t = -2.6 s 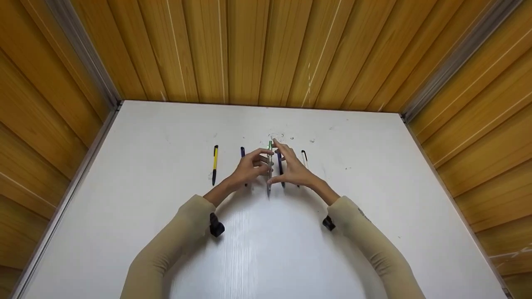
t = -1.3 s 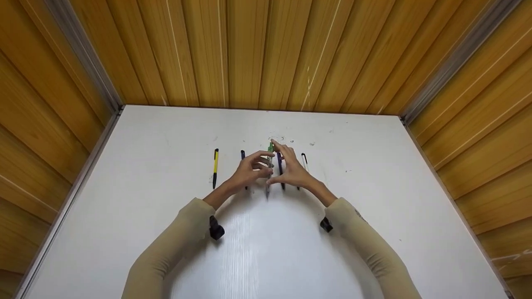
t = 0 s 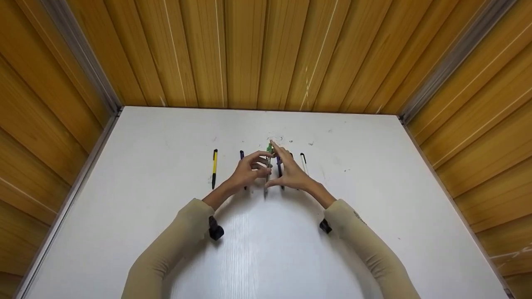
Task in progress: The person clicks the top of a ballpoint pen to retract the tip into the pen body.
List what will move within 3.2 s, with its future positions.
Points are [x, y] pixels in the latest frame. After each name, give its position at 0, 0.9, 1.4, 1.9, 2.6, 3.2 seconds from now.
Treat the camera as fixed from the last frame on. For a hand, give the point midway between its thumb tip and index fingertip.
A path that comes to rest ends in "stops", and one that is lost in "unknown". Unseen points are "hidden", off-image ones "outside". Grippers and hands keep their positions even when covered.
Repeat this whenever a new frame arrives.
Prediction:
right hand: [272, 166] [269, 165] [270, 166] [272, 166] [281, 162] [288, 162]

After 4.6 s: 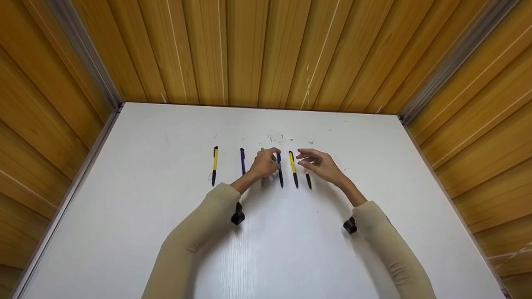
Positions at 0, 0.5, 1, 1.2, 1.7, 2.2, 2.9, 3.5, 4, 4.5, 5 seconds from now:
blue pen with black grip: [280, 169] [280, 169] [280, 168] [279, 167] [281, 167] [274, 163] stops
right hand: [303, 160] [306, 161] [306, 161] [305, 161] [296, 161] [287, 163] [282, 162] [277, 160] [275, 162] stops

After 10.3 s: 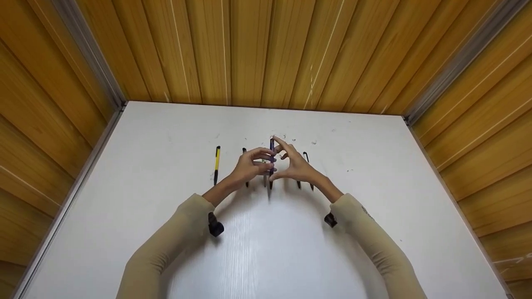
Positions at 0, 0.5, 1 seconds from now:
right hand: [276, 161] [279, 159] [288, 154]

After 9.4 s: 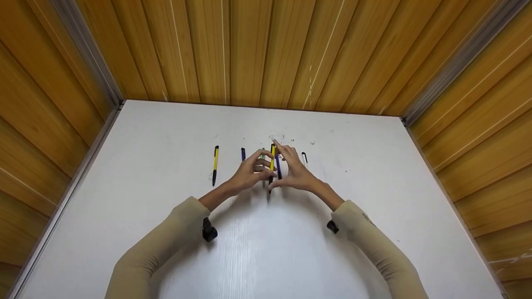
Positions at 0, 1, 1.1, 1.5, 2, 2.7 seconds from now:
right hand: [275, 167] [272, 166] [272, 166] [274, 165] [278, 162] [299, 158]

